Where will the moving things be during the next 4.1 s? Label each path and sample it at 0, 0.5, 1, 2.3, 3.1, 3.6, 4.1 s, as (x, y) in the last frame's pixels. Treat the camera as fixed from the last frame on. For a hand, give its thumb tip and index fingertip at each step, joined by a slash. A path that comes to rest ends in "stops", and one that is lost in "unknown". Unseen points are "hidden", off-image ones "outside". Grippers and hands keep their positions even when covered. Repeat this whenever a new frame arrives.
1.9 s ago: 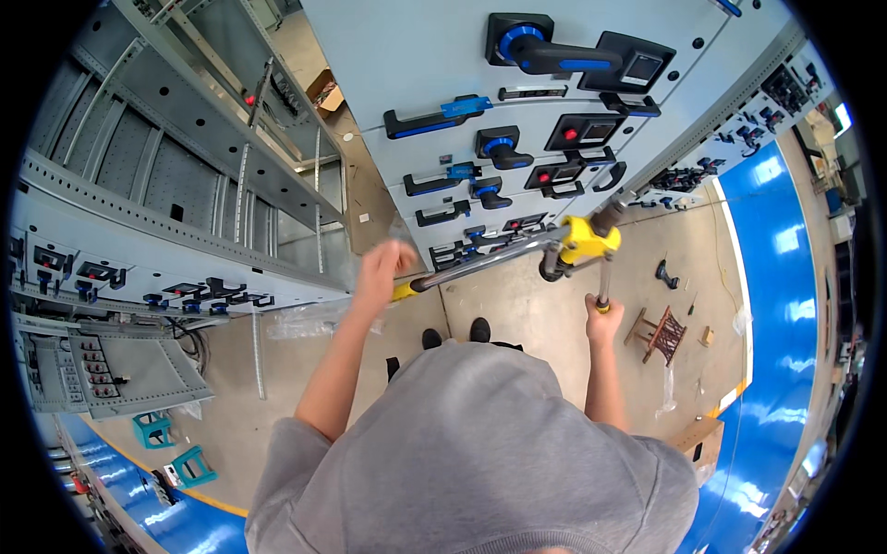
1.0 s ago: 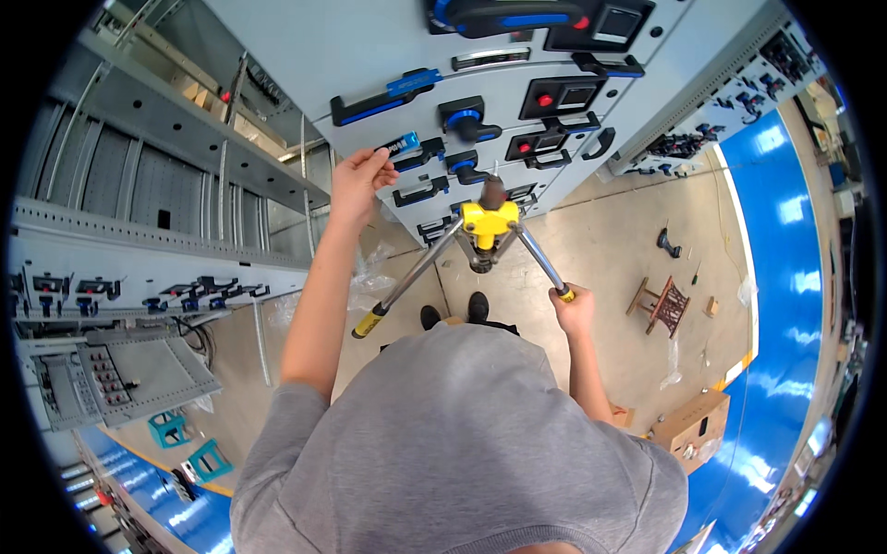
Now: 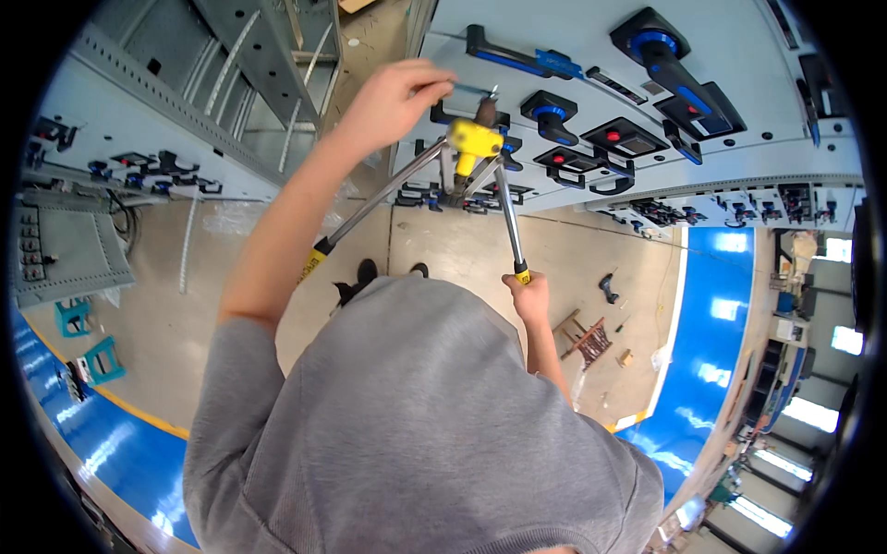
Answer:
yellow long-handled rivet gun: (474, 140) (534, 113) (535, 113) (514, 96) (531, 107) (550, 130) (562, 142)
small blue nameplate: (468, 89) (495, 72) (488, 72) hidden hidden hidden hidden
left hand: (447, 89)/(450, 80) (478, 72)/(480, 68) (466, 73)/(459, 68) (342, 276)/(333, 296) (485, 321)/(479, 339) (316, 249)/(283, 275) (348, 246)/(331, 274)
right hand: (507, 277)/(517, 290) (558, 275)/(566, 285) (572, 277)/(588, 290) (639, 274)/(607, 298) (535, 309)/(504, 315) (644, 236)/(619, 243) (611, 257)/(591, 272)

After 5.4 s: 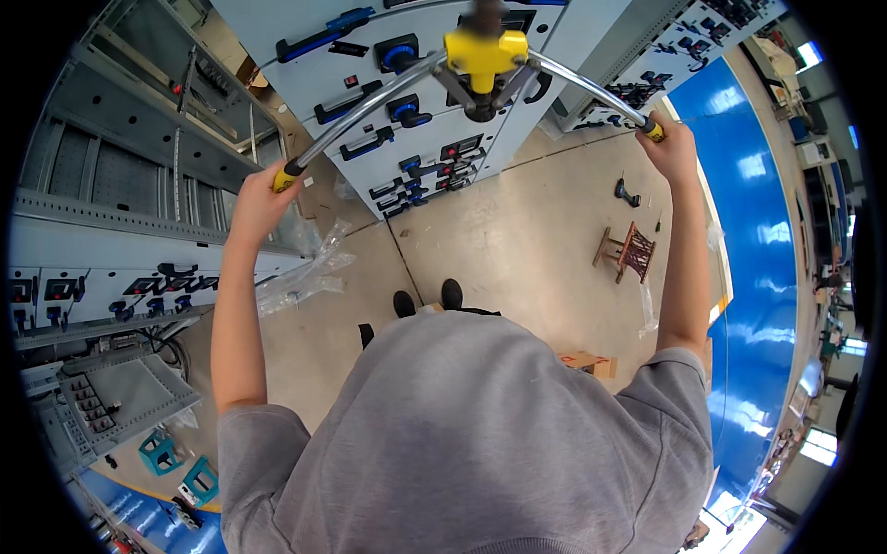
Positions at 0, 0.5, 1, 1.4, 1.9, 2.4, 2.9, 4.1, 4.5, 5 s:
yellow long-handled rivet gun: (484, 54) (406, 102) (318, 231) (278, 255) (286, 273) (302, 269) (313, 261) (366, 171) (414, 174) (423, 180)
silver blind rivet: hidden hidden hidden hidden hidden hidden hidden (459, 229) (420, 103) (414, 108)
left hand: (301, 181)/(293, 177) (398, 273)/(392, 293) (354, 349)/(355, 362) (349, 355)/(351, 369) (351, 369)/(351, 380) (358, 371)/(360, 382) (364, 366)/(365, 377) (356, 310)/(355, 323) (368, 314)/(364, 324) (370, 315)/(366, 322)
right hand: (637, 134)/(647, 123) (465, 245)/(474, 236) (442, 334)/(438, 336) (426, 333)/(424, 326) (419, 345)/(419, 339) (422, 346)/(423, 343) (427, 355)/(428, 355) (463, 235)/(451, 217) (419, 108)/(414, 92) (415, 113)/(404, 95)

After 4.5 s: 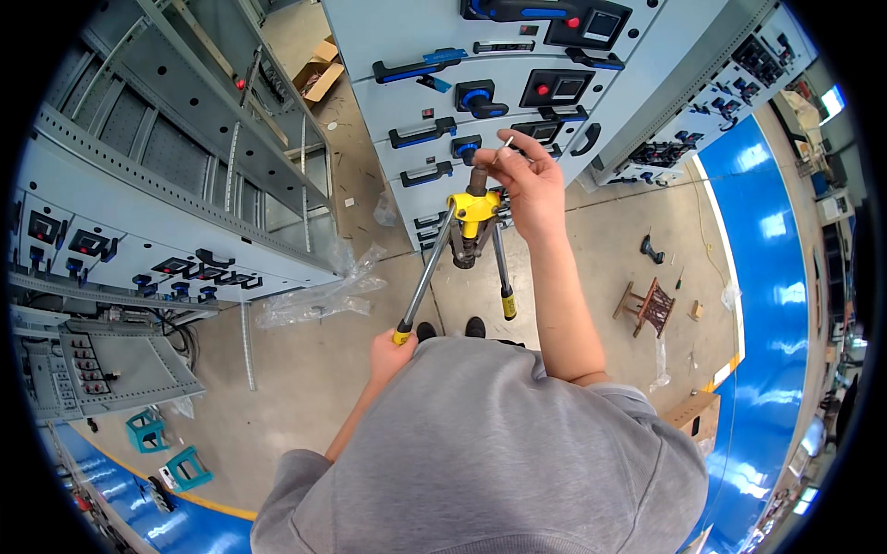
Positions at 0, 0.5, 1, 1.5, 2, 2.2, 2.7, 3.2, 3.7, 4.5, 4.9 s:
yellow long-handled rivet gun: (473, 208) (481, 215) (494, 219) (479, 217) (399, 224) (359, 229) (345, 224) (374, 205) (363, 206) (378, 206) (379, 201)
small blue nameplate: (434, 83) (434, 83) (434, 83) (434, 83) (434, 83) (429, 85) (423, 89) (411, 86) (394, 88) stops
silver blind rivet: (504, 145) (500, 149) (506, 153) (435, 159) (393, 164) (344, 171) (326, 169) (363, 146) (351, 146) hidden hidden
left hand: (413, 333)/(407, 342) (415, 334)/(409, 340) (420, 336)/(412, 343) (417, 343)/(411, 349) (397, 347)/(396, 360) (387, 350)/(388, 365) (380, 348)/(383, 362) (384, 336)/(385, 349) (381, 335)/(383, 348) (379, 339)/(380, 352) (387, 336)/(386, 350)
right hand: (505, 150)/(499, 134) (502, 154)/(492, 136) (505, 159)/(493, 145) (476, 168)/(458, 177) (434, 114)/(445, 97) (428, 108)/(455, 85) (420, 101)/(446, 95) (397, 97)/(411, 111) (396, 80)/(396, 96) (394, 84)/(394, 108) (400, 87)/(393, 105)

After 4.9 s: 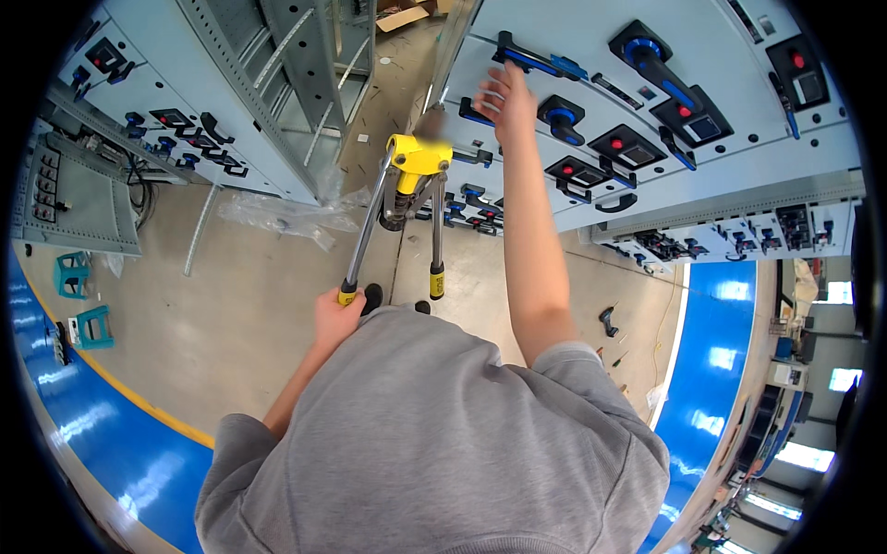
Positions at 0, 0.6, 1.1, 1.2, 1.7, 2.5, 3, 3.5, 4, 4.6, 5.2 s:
yellow long-handled rivet gun: (420, 157) (420, 154) (419, 151) (418, 151) (420, 152) (464, 201) (479, 121) (484, 100) (497, 81) (485, 99) (488, 101)
left hand: (360, 290)/(352, 304) (361, 288)/(354, 300) (363, 287)/(358, 299) (362, 287)/(357, 299) (362, 292)/(357, 303) (295, 247)/(289, 241) (357, 240)/(342, 245) (366, 217)/(353, 221) (364, 208)/(348, 219) (360, 226)/(344, 235) (361, 226)/(346, 235)
right hand: (510, 67)/(488, 77) (512, 55)/(493, 65) (513, 54)/(500, 62) (512, 53)/(500, 61) (507, 54)/(493, 60) (587, 257)/(598, 259) (536, 258)/(543, 268) (538, 238)/(545, 246) (547, 227)/(557, 244) (538, 235)/(549, 254) (539, 236)/(550, 254)

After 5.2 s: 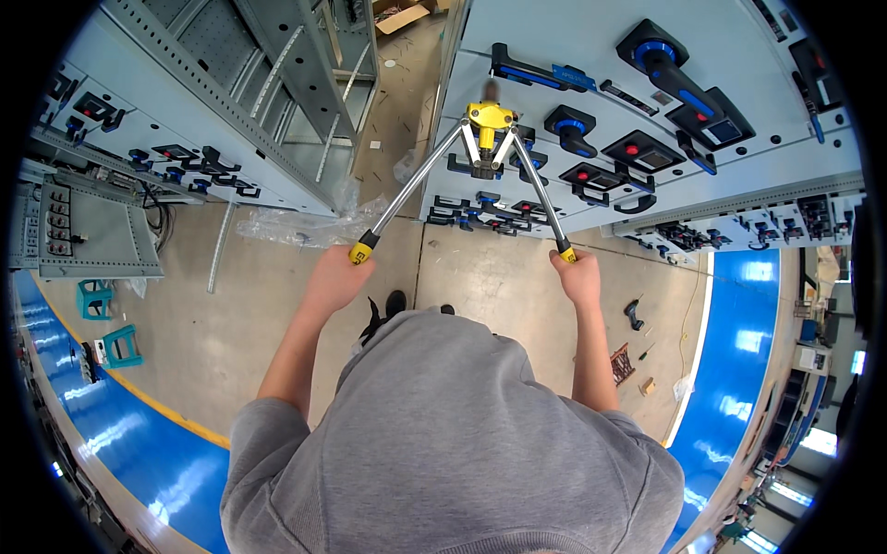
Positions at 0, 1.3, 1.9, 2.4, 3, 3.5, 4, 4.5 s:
yellow long-handled rivet gun: (489, 116) (497, 100) (487, 104) (492, 105) (502, 111) (555, 91) (492, 162) (329, 255)
left hand: (368, 262)/(355, 269) (420, 267)/(409, 299) (325, 211)/(320, 241) (338, 209)/(324, 240) (436, 281)/(423, 311) (327, 159)/(315, 155) (389, 283)/(378, 292) (347, 364)/(346, 379)
right hand: (553, 253)/(564, 271) (588, 278)/(560, 293) (608, 264)/(583, 282) (624, 239)/(609, 268) (535, 297)/(504, 326) (669, 230)/(679, 225) (503, 266)/(524, 248) (425, 363)/(420, 364)

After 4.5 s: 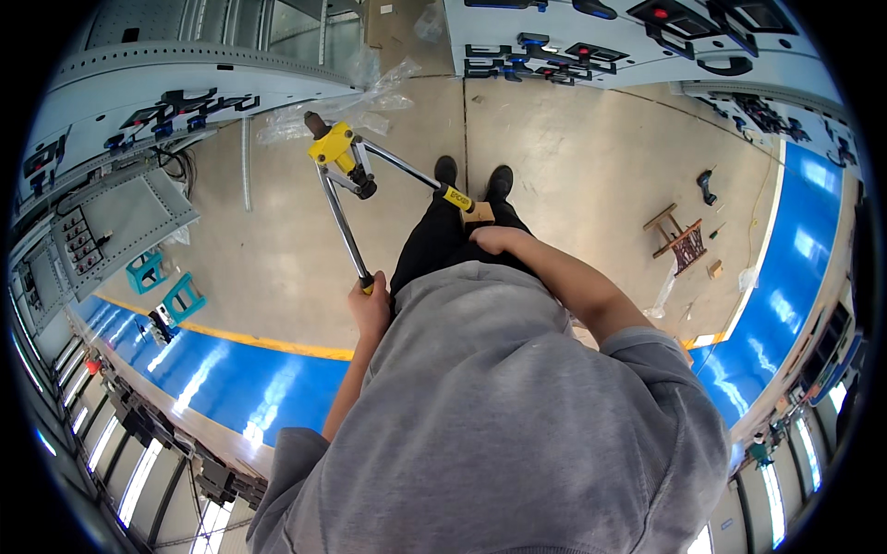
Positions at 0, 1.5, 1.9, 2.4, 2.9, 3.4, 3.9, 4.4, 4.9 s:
yellow long-handled rivet gun: (333, 145) (346, 176) (351, 161) (373, 106) (489, 62) (604, 111) (623, 118) outside (736, 3)
silver blind rivet: hidden hidden hidden hidden (691, 134) (832, 158) hidden hidden hidden
left hand: (379, 272)/(381, 290) (372, 286)/(372, 302) (379, 278)/(379, 293) (386, 244)/(384, 259) (423, 221)/(412, 234) (437, 239)/(421, 244) (437, 245)/(415, 254) (447, 224)/(422, 238) (263, 153)/(246, 155)
right hand: (480, 247)/(474, 247) (453, 238)/(455, 235) (461, 243)/(461, 241) (504, 244)/(503, 244) (681, 142)/(675, 104) unknown

